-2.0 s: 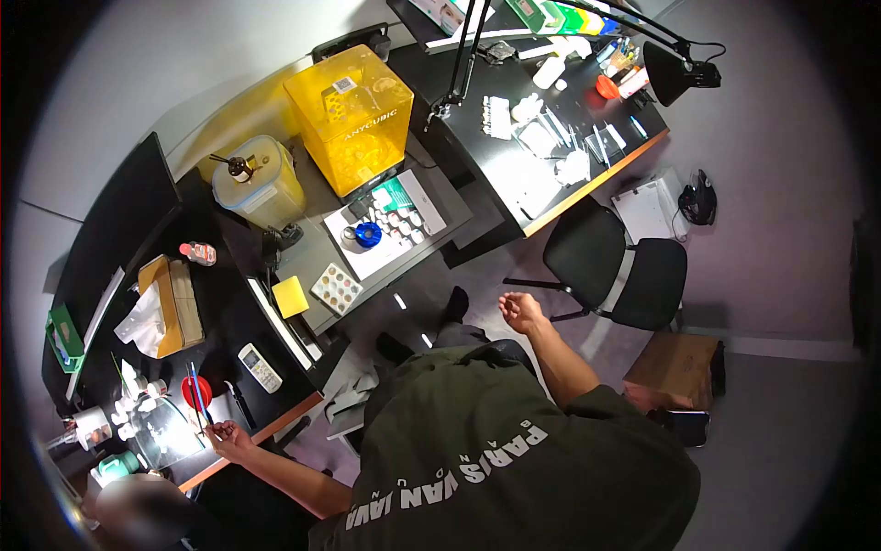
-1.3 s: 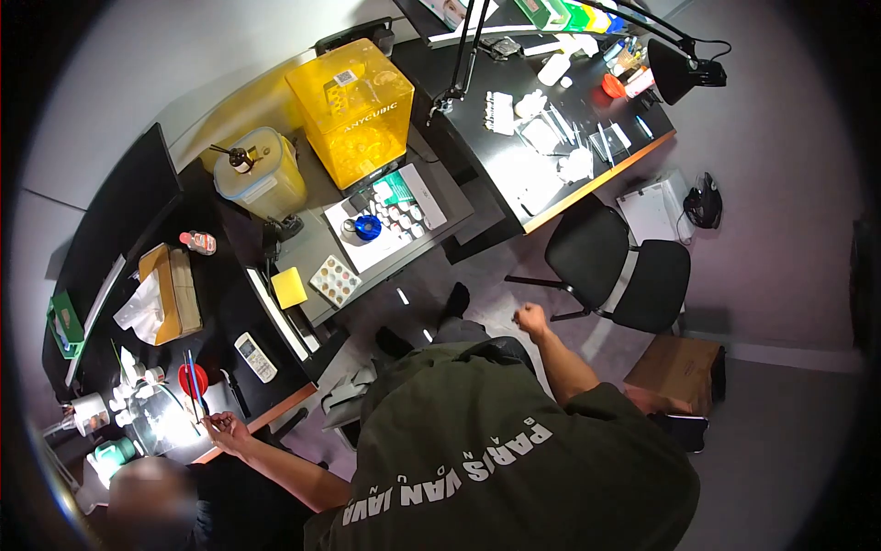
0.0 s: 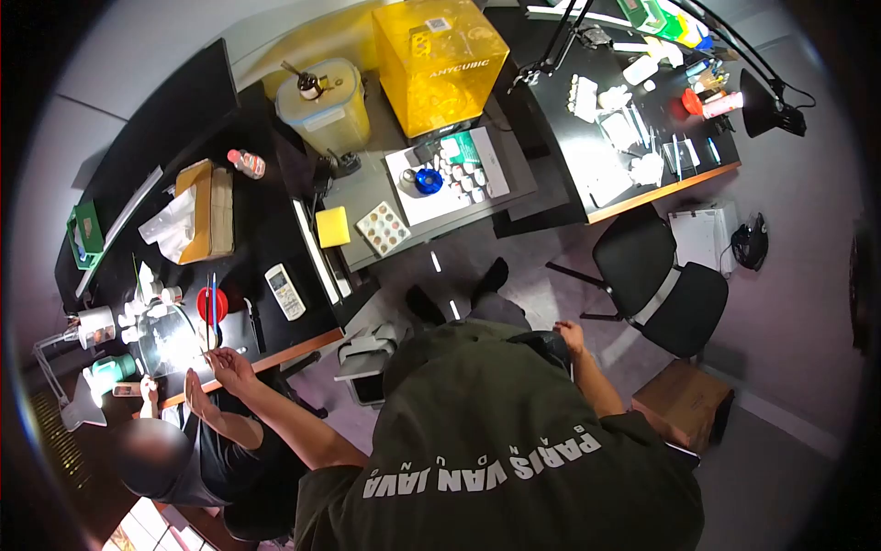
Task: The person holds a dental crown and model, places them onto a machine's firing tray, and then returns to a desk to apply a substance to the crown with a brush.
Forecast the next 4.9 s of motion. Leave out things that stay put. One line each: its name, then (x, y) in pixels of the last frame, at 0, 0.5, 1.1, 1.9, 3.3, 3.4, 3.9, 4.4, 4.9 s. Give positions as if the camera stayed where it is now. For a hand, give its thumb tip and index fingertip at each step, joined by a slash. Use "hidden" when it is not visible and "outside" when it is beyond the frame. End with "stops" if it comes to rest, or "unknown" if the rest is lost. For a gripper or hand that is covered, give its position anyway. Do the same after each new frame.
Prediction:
small white dental crown: (207, 354) (187, 358) hidden hidden hidden hidden hidden hidden hidden
left hand: (206, 353)/(208, 350) (186, 357)/(186, 356) (369, 315)/(314, 239) (310, 303)/(313, 266) (315, 329)/(313, 309) (316, 328)/(311, 302) (404, 301)/(372, 253) (416, 287)/(429, 259) (400, 309)/(415, 239)
right hand: (555, 326)/(553, 323) (553, 315)/(553, 309) (473, 304)/(495, 226) (460, 298)/(450, 267) (525, 238)/(504, 233) (507, 248)/(492, 242) (517, 269)/(516, 242) (532, 269)/(512, 271) (533, 307)/(524, 240)

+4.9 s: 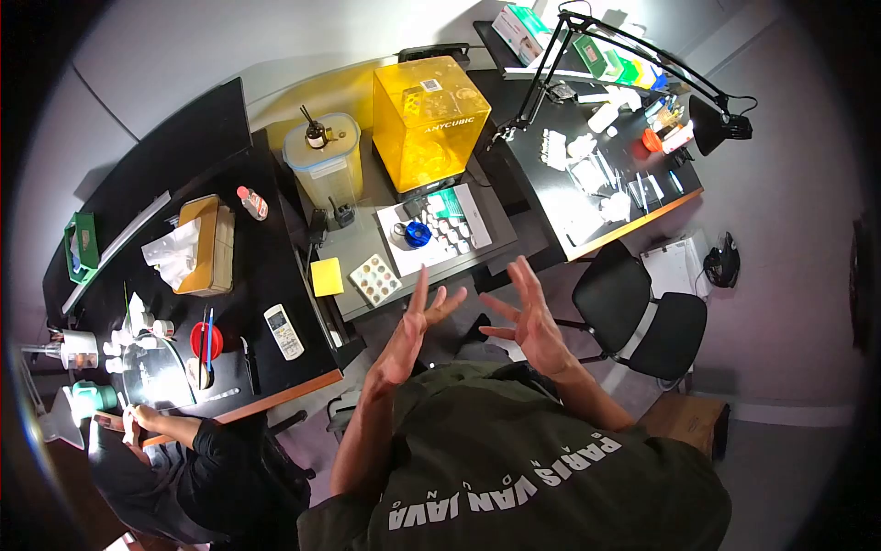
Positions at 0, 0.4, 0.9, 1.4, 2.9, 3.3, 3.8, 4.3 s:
left hand: (416, 321)/(421, 268) (430, 326)/(415, 263) (474, 331)/(438, 266) (450, 312)/(457, 283) (410, 319)/(455, 282) (447, 322)/(457, 288) (453, 338)/(437, 282) (448, 329)/(469, 301)
right hand: (534, 309)/(517, 263) (542, 304)/(539, 256) (529, 294)/(515, 276) (517, 303)/(517, 307) (542, 286)/(529, 256) (532, 289)/(519, 283) (533, 292)/(526, 267) (531, 288)/(522, 273)

